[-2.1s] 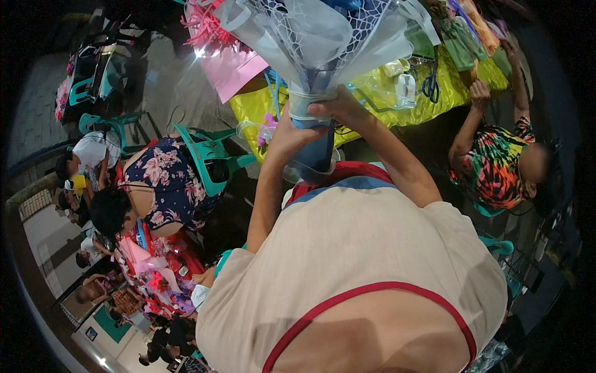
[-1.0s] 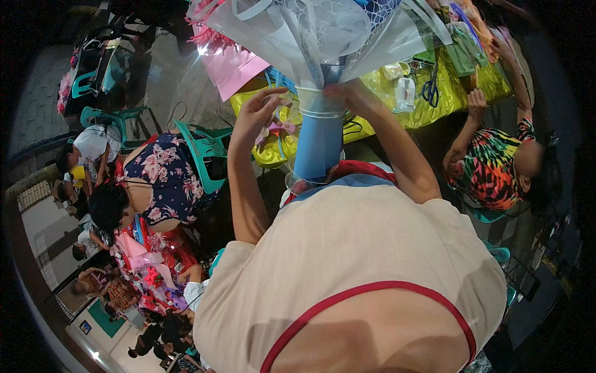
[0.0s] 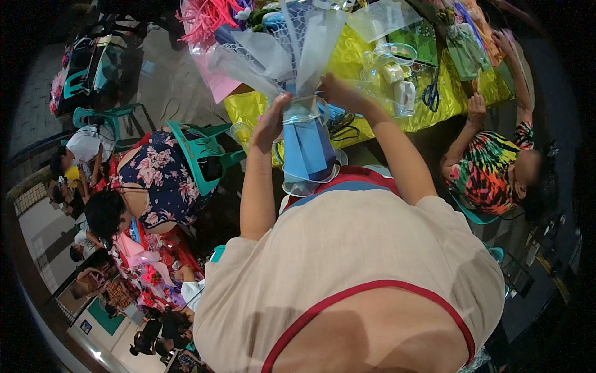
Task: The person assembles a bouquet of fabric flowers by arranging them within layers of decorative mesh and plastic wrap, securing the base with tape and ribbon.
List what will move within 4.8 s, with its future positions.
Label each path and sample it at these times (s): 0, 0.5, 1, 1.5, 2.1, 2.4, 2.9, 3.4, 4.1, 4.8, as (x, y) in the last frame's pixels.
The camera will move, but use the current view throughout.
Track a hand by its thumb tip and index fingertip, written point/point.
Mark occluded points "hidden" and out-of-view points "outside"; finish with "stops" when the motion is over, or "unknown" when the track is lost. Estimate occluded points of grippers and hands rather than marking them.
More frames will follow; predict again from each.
blue and white wrapped bouquet: (293, 75) (277, 82) (223, 88) (308, 76) stops
sheer iridescent ribbon: (305, 110) (307, 105) (322, 82) (356, 97) (321, 93) (322, 90) (322, 90) (319, 88) (318, 89) (301, 60)
left hand: (288, 93)/(298, 95) (267, 101)/(279, 99) (221, 99)/(229, 91) (313, 83)/(308, 84) (279, 97)/(276, 98) (259, 86)/(257, 87) (261, 77)/(256, 86) (240, 75)/(236, 70) (216, 52)/(229, 48) (262, 46)/(266, 45)
right hand: (313, 91)/(307, 91) (340, 94)/(344, 106) (455, 76)/(450, 97) (430, 109)/(425, 114) (420, 98)/(417, 100) (432, 102)/(434, 103) (417, 84)/(418, 93) (426, 86)/(422, 90) (413, 57)/(402, 55) (293, 50)/(288, 52)

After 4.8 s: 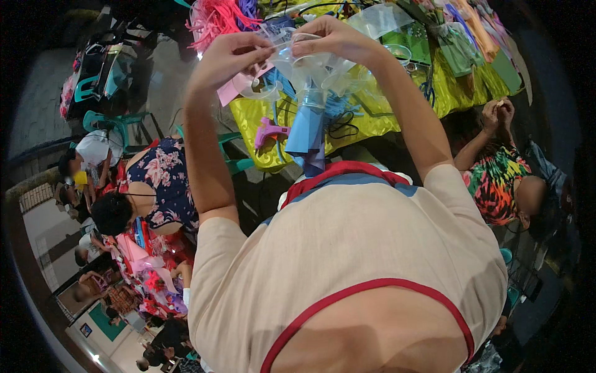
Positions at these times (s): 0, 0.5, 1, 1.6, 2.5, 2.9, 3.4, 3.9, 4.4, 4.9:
sheer iridescent ribbon: (303, 63) (298, 60) (286, 47) (320, 76) (333, 29) (311, 33) (320, 84) (348, 89) (320, 80) (312, 87)
left hand: (267, 50)/(270, 50) (228, 90)/(234, 87) (161, 86)/(181, 79) outside outside outside (203, 89)/(205, 80) (327, 100)/(320, 86) (317, 83)/(311, 70) (315, 90)/(302, 64)
right hand: (295, 54)/(291, 56) (318, 42)/(316, 47) (321, 36)/(314, 41) (397, 6)/outside outside outside (463, 64)/(457, 55) (473, 76)/(460, 61) (340, 75)/(340, 40) (318, 92)/(306, 72)

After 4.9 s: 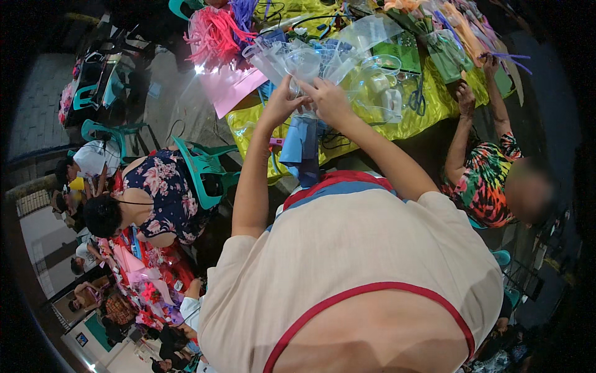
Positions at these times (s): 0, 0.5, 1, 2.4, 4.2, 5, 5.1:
left hand: (308, 99)/(295, 75) (302, 98)/(302, 94) (305, 88)/(307, 93) (304, 93)/(304, 94) (272, 97)/(268, 91) (282, 99)/(272, 94) (283, 97)/(275, 94)
right hand: (311, 102)/(299, 82) (315, 95)/(314, 92) (313, 105)/(316, 96) (355, 109)/(351, 97) (334, 107)/(331, 96) (319, 100)/(329, 86) (318, 102)/(335, 88)

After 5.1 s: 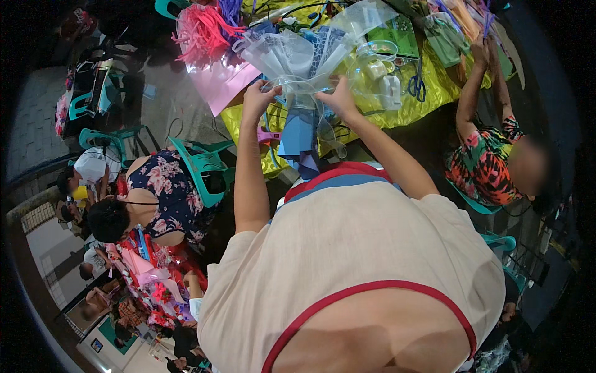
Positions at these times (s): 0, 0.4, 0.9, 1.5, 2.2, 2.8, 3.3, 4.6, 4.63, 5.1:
blue and white wrapped bouquet: (298, 78) (298, 78) (298, 78) (298, 78) (305, 77) (300, 78) (292, 81) (284, 83) (285, 82) (289, 86)
sheer iridescent ribbon: (298, 88) (299, 88) (302, 82) (302, 88) (305, 89) (301, 89) (294, 98) (286, 98) (287, 98) (288, 105)
left hand: (281, 88)/(273, 85) (277, 84)/(273, 85) (265, 73)/(266, 73) (231, 97)/(231, 99) (294, 90)/(297, 97) (307, 95)/(300, 98) (290, 103)/(300, 112) (281, 105)/(292, 116) (278, 104)/(290, 115) (268, 96)/(257, 94)
right hand: (317, 91)/(333, 76) (330, 94)/(338, 83) (338, 78)/(347, 75) (365, 82)/(369, 85) (318, 88)/(315, 92) (314, 83)/(306, 92) (307, 90)/(298, 100) (303, 88)/(291, 95) (302, 88)/(290, 96) (304, 108)/(311, 123)

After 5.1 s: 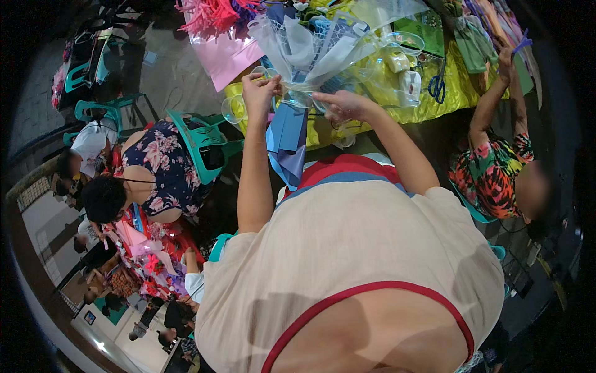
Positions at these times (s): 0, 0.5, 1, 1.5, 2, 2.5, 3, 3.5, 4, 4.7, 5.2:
left hand: (277, 75)/(264, 73) (282, 79)/(281, 71) (259, 81)/(256, 81) (277, 85)/(279, 74) (285, 83)/(286, 76) (280, 81)/(274, 80) (277, 81)/(269, 89) (267, 77)/(269, 77) (260, 79)/(256, 79) (261, 88)/(257, 82) (261, 80)/(256, 79)
right hand: (315, 93)/(320, 109) (323, 82)/(322, 79) (343, 84)/(345, 84) (325, 87)/(329, 86) (325, 95)/(326, 86) (347, 81)/(345, 80) (341, 79)/(346, 86) (343, 61)/(335, 63) (350, 74)/(350, 77) (348, 85)/(348, 88) (349, 84)/(350, 90)

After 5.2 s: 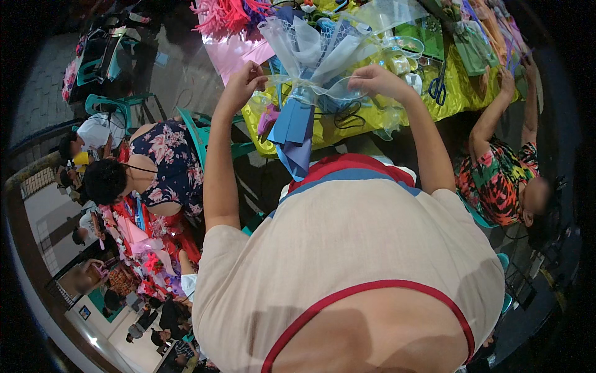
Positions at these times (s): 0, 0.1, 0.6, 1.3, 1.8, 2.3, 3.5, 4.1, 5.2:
sheer iridescent ribbon: (305, 86) (306, 85) (305, 84) (305, 80) (307, 76) (311, 74) (309, 69) (315, 83) (309, 78)
left hand: (266, 78)/(262, 77) (263, 80)/(262, 79) (264, 78)/(259, 75) (273, 64)/(282, 64) (290, 63)/(293, 56) (309, 69)/(307, 59) (290, 58)/(292, 64) (311, 70)/(312, 63) (304, 60)/(302, 63)
right hand: (350, 83)/(351, 90) (350, 82)/(352, 90) (348, 86)/(352, 94) (336, 57)/(326, 56) (318, 64)/(314, 52) (314, 65)/(313, 58) (317, 50)/(318, 52) (313, 58)/(312, 53) (312, 84)/(311, 74)

